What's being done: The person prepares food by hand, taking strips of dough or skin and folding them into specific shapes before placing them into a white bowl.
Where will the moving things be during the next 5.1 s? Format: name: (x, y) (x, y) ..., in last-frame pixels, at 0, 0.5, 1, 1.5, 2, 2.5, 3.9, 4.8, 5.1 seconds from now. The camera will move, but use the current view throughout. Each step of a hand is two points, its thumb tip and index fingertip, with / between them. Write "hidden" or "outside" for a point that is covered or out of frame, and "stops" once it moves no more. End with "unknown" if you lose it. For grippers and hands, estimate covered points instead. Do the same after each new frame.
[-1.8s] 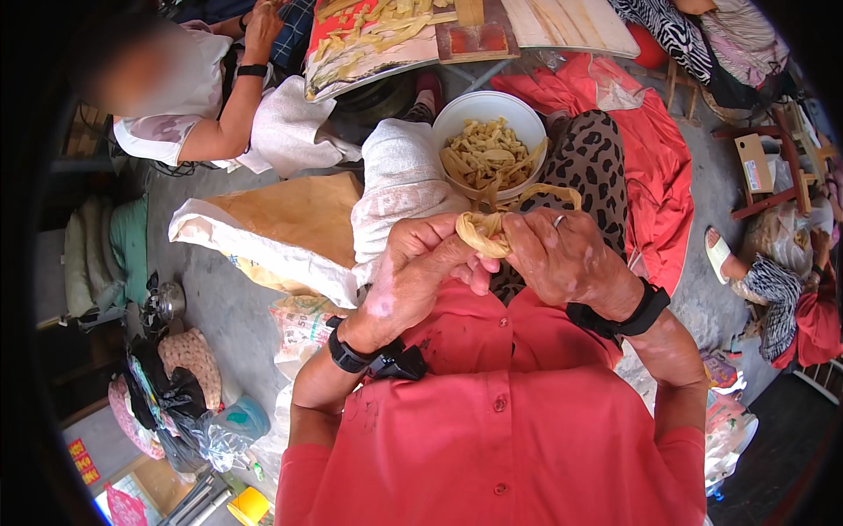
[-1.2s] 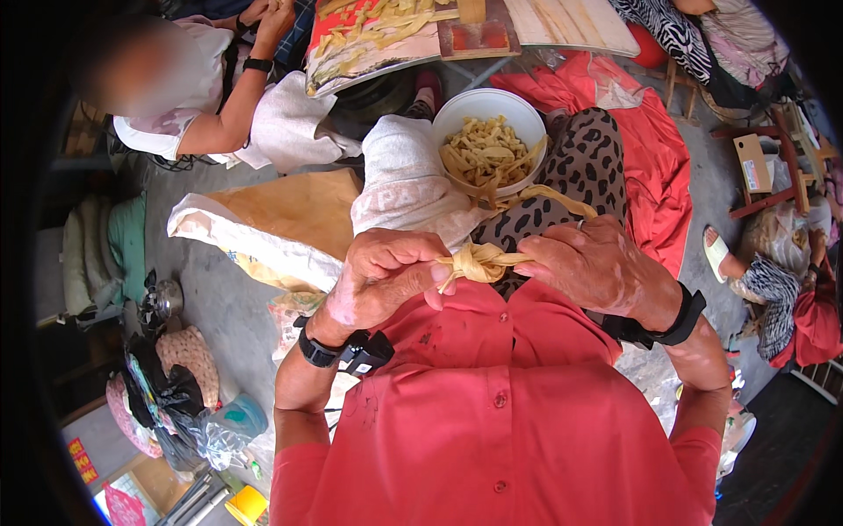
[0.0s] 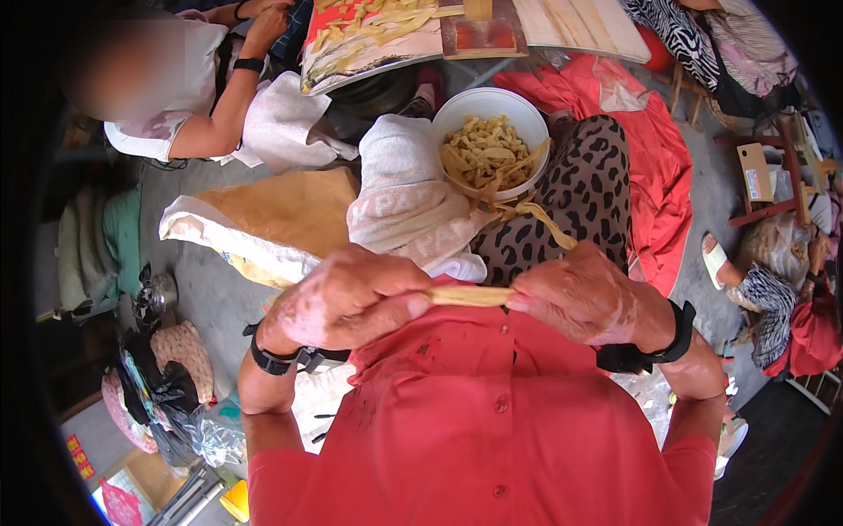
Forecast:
long yellow tofu skin strip: (474, 297) (483, 79) (490, 32) (528, 55) (515, 167) (504, 262) (395, 213) (448, 194) (436, 210)
left hand: (419, 299)/(418, 289) (434, 78)/(434, 81) (456, 27)/(454, 36) (445, 38)/(439, 47) (459, 131)/(456, 89) (481, 261)/(489, 245) (301, 220)/(338, 210) (423, 216)/(418, 194) (426, 214)/(425, 183)
right hand: (518, 301)/(521, 287) (524, 86)/(537, 91) (520, 36)/(531, 50) (541, 61)/(551, 76) (538, 184)/(543, 184) (517, 272)/(533, 270) (428, 238)/(429, 229) (453, 224)/(459, 217) (447, 248)/(458, 238)

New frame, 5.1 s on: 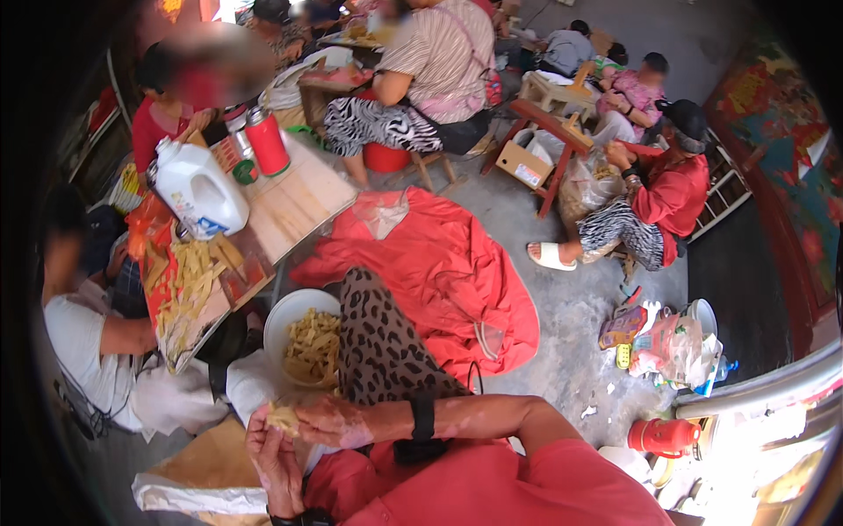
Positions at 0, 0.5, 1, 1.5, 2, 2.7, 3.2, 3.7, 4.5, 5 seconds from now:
long yellow tofu skin strip: (282, 418) (297, 415) (302, 433) (305, 417) (315, 432) (309, 426) (323, 427) (301, 422) (268, 413) (253, 337)
left hand: (276, 425)/(266, 405) (300, 425)/(297, 411) (308, 445)/(310, 443) (303, 422)/(315, 414) (299, 447)/(311, 450) (290, 450)/(263, 435) (308, 438)/(300, 422) (327, 439)/(326, 433) (247, 426)/(250, 429) (235, 349)/(237, 353)
right hand: (306, 437)/(307, 427) (310, 430)/(315, 424) (317, 440)/(319, 431) (317, 419)/(322, 407) (338, 441)/(322, 419) (331, 425)/(325, 416) (344, 426)/(349, 419) (336, 433)/(349, 425) (290, 408)/(295, 403) (268, 331)/(276, 331)

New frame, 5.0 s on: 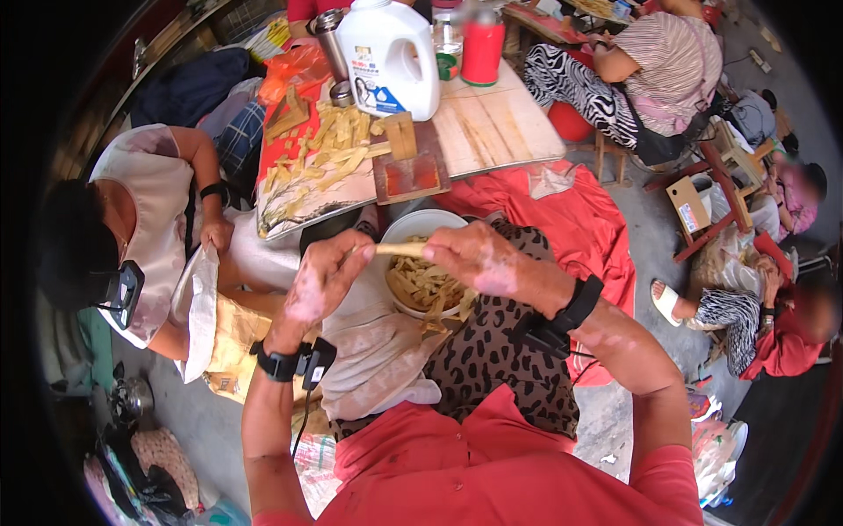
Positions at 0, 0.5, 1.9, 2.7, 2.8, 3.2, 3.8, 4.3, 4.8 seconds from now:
long yellow tofu skin strip: (402, 249) (418, 180) (448, 357) (380, 396) (372, 397) (415, 420) (321, 370) (415, 355) (412, 363)
left hand: (370, 252)/(367, 255) (391, 181)/(392, 190) (423, 339)/(425, 310) (340, 395)/(340, 393) (333, 394)/(334, 389) (398, 433)/(396, 423) (301, 419)/(319, 390) (418, 390)/(422, 377) (384, 373)/(380, 347)
right hand: (429, 253)/(435, 255) (438, 182)/(449, 188) (464, 363)/(466, 357) (430, 399)/(446, 398) (426, 401)/(440, 399) (431, 422)/(448, 414) (379, 400)/(388, 393) (425, 380)/(409, 368) (423, 380)/(407, 365)

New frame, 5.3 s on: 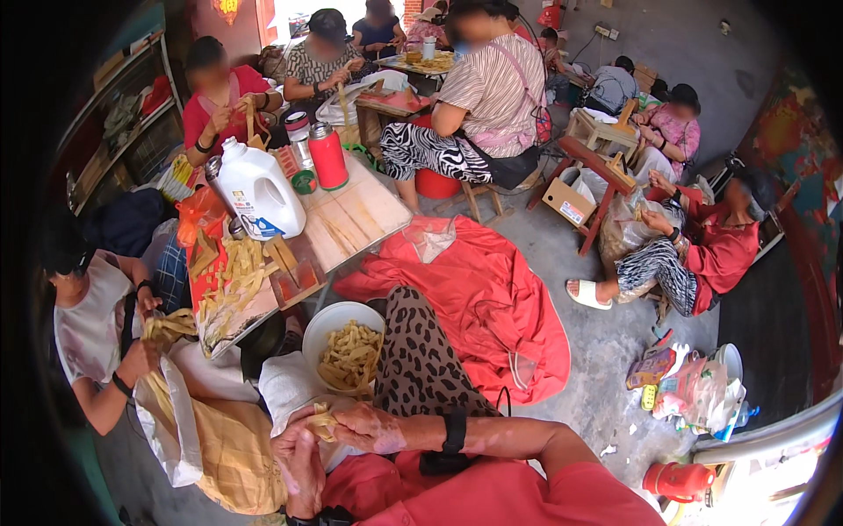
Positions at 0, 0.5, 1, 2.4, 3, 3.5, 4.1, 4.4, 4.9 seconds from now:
long yellow tofu skin strip: (323, 421) (323, 437) (338, 432) (336, 438) (350, 414) (329, 439) (300, 296) (301, 272) (330, 281)
small tofu skin knot: hidden hidden hidden (328, 444) hidden hidden hidden hidden (284, 290)
left hand: (313, 427)/(318, 418) (313, 442)/(322, 438) (343, 439)/(332, 422) (305, 455)/(318, 461) (351, 434)/(340, 412) (300, 453)/(298, 455) (281, 304)/(284, 311) (282, 278)/(286, 284) (279, 292)/(283, 300)
right hand: (336, 436)/(345, 431) (338, 443)/(342, 441) (358, 432)/(362, 430) (368, 426)/(367, 421) (359, 420)/(362, 413) (360, 433)/(368, 424) (314, 291)/(327, 292) (313, 269)/(324, 272) (337, 280)/(350, 284)

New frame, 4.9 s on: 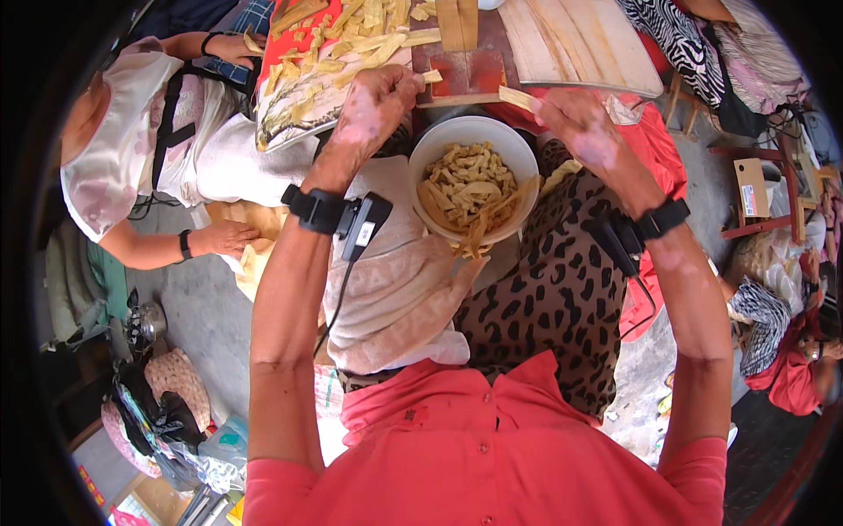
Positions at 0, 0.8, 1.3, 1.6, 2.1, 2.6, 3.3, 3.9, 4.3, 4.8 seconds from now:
long yellow tofu skin strip: (520, 99) (486, 345) (415, 360) (441, 357) (389, 383) (455, 336) (468, 325) (441, 339) (450, 344) (448, 374)
left hand: (420, 77)/(419, 91) (468, 349)/(484, 331) (368, 350)/(371, 346) (429, 373)/(437, 343) (328, 391)/(323, 394) (437, 358)/(454, 340) (427, 351)/(422, 336) (427, 328)/(430, 316) (449, 362)/(456, 345) (443, 384)/(445, 391)
right hand: (535, 105)/(548, 121) (498, 352)/(515, 353) (464, 367)/(485, 363) (458, 364)/(479, 359) (454, 390)/(469, 379) (467, 382)/(456, 364) (477, 340)/(469, 335) (448, 357)/(444, 344) (452, 359)/(458, 348) (455, 387)/(445, 369)

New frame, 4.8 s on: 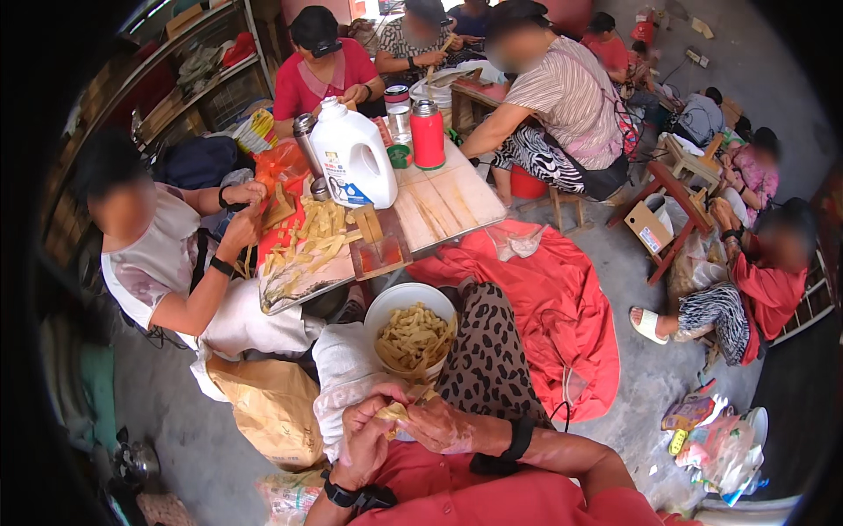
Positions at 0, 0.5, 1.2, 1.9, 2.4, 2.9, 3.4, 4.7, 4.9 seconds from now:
long yellow tofu skin strip: (394, 413) (399, 397) (407, 433) (412, 416) (411, 407) (411, 417) (422, 424) (421, 437) (415, 435)
left hand: (392, 419)/(394, 424) (394, 397)/(408, 407) (386, 440)/(394, 448) (384, 425)/(395, 433) (369, 411)/(376, 414) (416, 426)/(411, 412) (427, 432)/(431, 416) (386, 446)/(372, 465) (377, 441)/(371, 460)
right hand: (404, 427)/(391, 409) (433, 411)/(427, 417) (430, 439)/(437, 424) (457, 409)/(442, 403) (445, 412)/(431, 397) (446, 415)/(442, 407) (445, 423)/(461, 415) (467, 427)/(471, 421) (464, 431)/(464, 423)

